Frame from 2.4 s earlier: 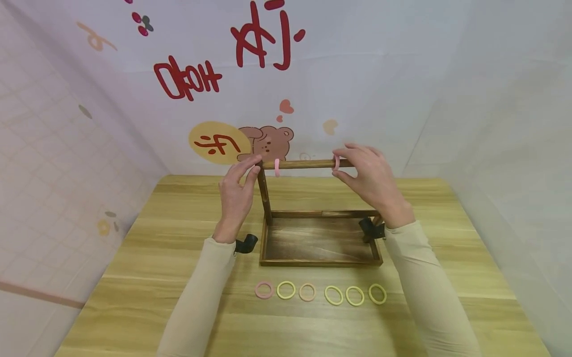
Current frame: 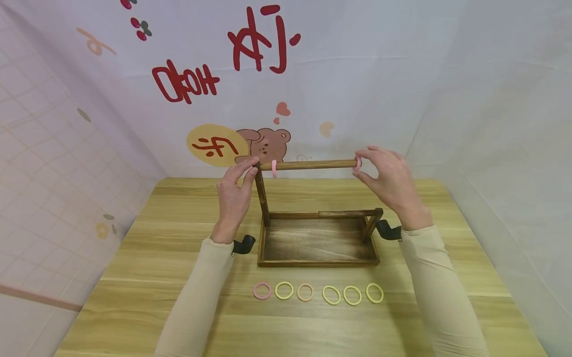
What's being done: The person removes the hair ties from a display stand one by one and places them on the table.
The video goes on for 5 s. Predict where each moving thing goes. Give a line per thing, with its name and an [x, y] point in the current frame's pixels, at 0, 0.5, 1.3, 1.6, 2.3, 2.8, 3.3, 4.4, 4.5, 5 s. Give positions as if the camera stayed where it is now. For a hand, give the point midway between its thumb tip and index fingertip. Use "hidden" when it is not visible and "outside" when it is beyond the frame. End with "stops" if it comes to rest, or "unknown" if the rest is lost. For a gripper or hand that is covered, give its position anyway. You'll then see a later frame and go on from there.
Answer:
pink hair tie: [358, 163] [365, 164] [374, 174] [379, 182] [388, 205] [391, 224] [390, 238] [389, 268] [389, 273] [393, 282]
right hand: [358, 166] [366, 166] [376, 175] [378, 183] [388, 208] [392, 226] [389, 238] [388, 270] [389, 273] [391, 285]

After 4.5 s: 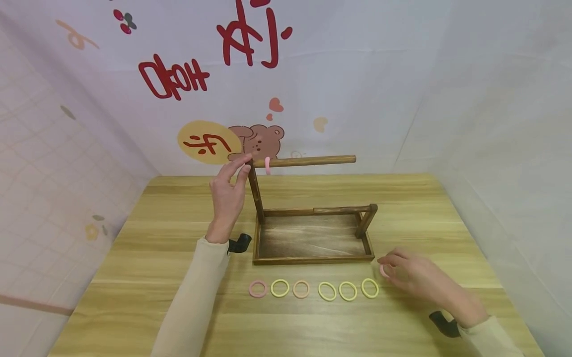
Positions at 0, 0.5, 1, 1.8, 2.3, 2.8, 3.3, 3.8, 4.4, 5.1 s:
pink hair tie: [384, 271] [388, 280] [389, 282] [386, 286] [386, 286] [386, 286] [386, 286] [386, 286] hidden hidden
right hand: [384, 270] [386, 282] [386, 286] [382, 273] [379, 239] [356, 218] [330, 194] [304, 179] [282, 170] [268, 170]

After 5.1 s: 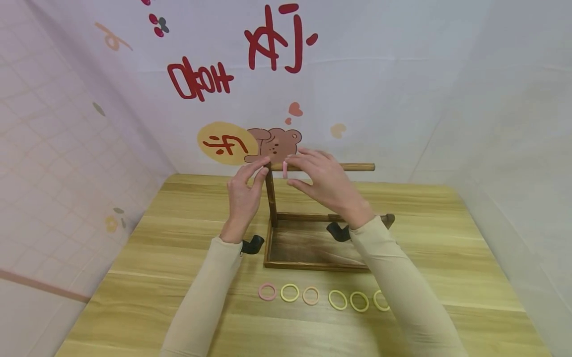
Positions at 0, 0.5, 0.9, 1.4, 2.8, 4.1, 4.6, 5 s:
pink hair tie: [285, 170] [285, 170] [285, 170] [286, 171] [304, 167] [323, 168] [328, 169] [333, 169]
right hand: [288, 173] [285, 172] [284, 172] [284, 170] [303, 166] [322, 168] [328, 168] [333, 167]

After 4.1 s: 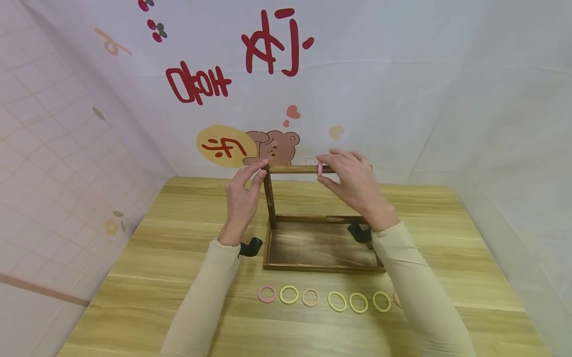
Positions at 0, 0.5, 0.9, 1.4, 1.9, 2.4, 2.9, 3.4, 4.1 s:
pink hair tie: [320, 170] [326, 171] [331, 170] [337, 169] [342, 169] [347, 169] [352, 169] [359, 168] [367, 168]
right hand: [319, 169] [325, 170] [330, 169] [337, 168] [341, 168] [347, 168] [352, 168] [359, 168] [367, 168]

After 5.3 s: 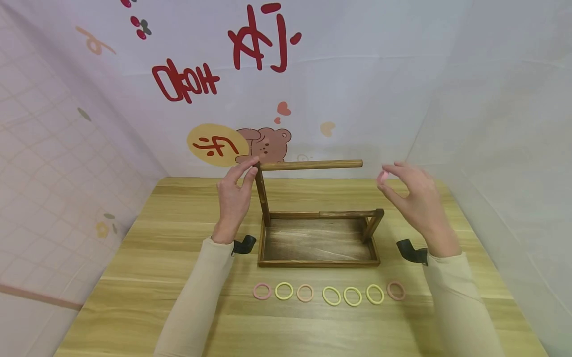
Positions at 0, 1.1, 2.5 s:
pink hair tie: [382, 177] [404, 217] [415, 270]
right hand: [384, 178] [405, 219] [414, 271]

